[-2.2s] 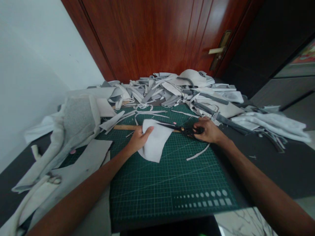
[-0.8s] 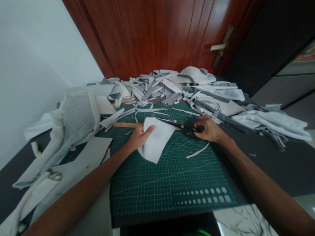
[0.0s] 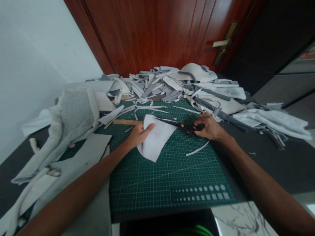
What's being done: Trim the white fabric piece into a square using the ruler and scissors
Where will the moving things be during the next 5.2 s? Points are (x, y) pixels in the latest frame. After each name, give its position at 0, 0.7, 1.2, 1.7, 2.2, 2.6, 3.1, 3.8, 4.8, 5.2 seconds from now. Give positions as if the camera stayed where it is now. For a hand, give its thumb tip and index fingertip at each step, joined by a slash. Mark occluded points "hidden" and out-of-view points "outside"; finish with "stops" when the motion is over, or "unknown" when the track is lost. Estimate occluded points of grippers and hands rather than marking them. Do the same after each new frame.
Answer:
black scissors: (183, 126) (181, 125) (181, 125) (186, 118) (184, 121) stops
left hand: (156, 125)/(152, 130) (155, 125)/(153, 130) (157, 125)/(153, 130) (152, 119)/(151, 124) stops

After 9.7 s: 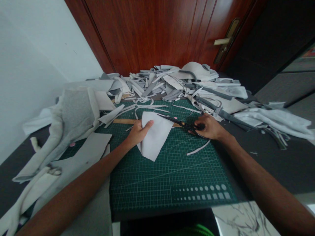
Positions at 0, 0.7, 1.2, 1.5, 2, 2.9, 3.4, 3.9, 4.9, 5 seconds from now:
left hand: (154, 121)/(153, 124) (155, 122)/(153, 126) (155, 122)/(153, 126) (155, 123)/(153, 128) (156, 124)/(153, 130) (156, 124)/(154, 129) (157, 124)/(155, 129) stops

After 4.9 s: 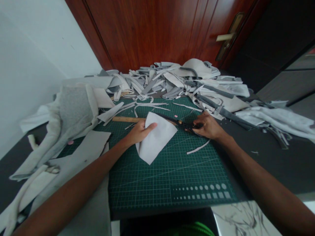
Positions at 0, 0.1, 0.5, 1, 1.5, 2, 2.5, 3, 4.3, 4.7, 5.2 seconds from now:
white fabric piece: (156, 137) (156, 137) (156, 137) (156, 138) (156, 140) (156, 142) (156, 142) (156, 141) (156, 123) (158, 126) (158, 140)
black scissors: (181, 123) (181, 121) (183, 118) (180, 122) (179, 123) (178, 124) (177, 125) (180, 117) (186, 113) stops
left hand: (158, 124)/(154, 129) (158, 124)/(154, 129) (157, 122)/(155, 128) (153, 118)/(154, 130) (156, 121)/(153, 132) (157, 123)/(153, 134) (158, 123)/(157, 133) (157, 123)/(152, 134) (151, 118)/(151, 107) (154, 120)/(153, 107) (157, 125)/(163, 123)
right hand: (186, 129)/(196, 130) (186, 128)/(197, 130) (187, 125)/(199, 129) (185, 129)/(197, 130) (183, 131)/(193, 132) (183, 132)/(193, 132) (182, 132)/(193, 133) (184, 126)/(196, 130) (198, 116)/(200, 113) (197, 115)/(194, 110) (176, 134)/(172, 121)

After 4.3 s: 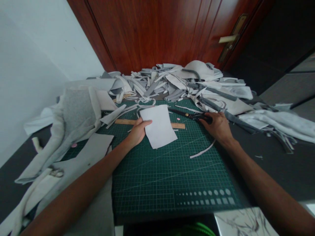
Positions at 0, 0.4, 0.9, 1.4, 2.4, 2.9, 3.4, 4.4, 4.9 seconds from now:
white fabric piece: (159, 127) (161, 129) (161, 144) (173, 142) (164, 153) (173, 143) (173, 173) (174, 187) (170, 149)
left hand: (155, 121)/(154, 110) (157, 123)/(156, 110) (160, 128)/(166, 126) (164, 145)/(166, 145) (159, 130)/(160, 130) (159, 135)/(165, 131) (164, 160)/(161, 164) (167, 179)/(157, 177) (154, 140)/(155, 136)
right hand: (201, 119)/(203, 115) (200, 118)/(197, 113) (179, 138)/(176, 124) (191, 122)/(194, 137) (177, 139)/(186, 151) (188, 131)/(186, 141) (183, 148)/(190, 159) (179, 163)/(170, 165) (181, 136)/(173, 136)

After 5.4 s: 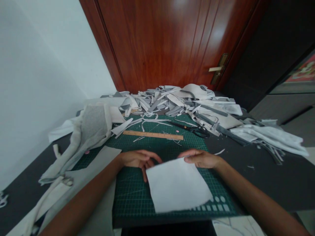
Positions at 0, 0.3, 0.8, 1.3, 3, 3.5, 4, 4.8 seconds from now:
white fabric piece: (178, 186) (168, 181) (171, 171) (167, 161) (182, 160) (238, 116) (259, 120) (258, 119)
left hand: (151, 160)/(161, 164) (152, 171)/(161, 172) (159, 162)/(167, 157) (157, 148)/(160, 148) (147, 136)/(155, 133) (147, 136)/(156, 133) (147, 136)/(155, 130) (148, 136)/(158, 132)
right hand: (183, 166)/(175, 166) (173, 160)/(165, 161) (189, 144)/(185, 142) (183, 143)/(170, 153) (189, 140)/(184, 139) (231, 120)/(229, 126) (217, 125)/(218, 126) (248, 122)/(224, 131)

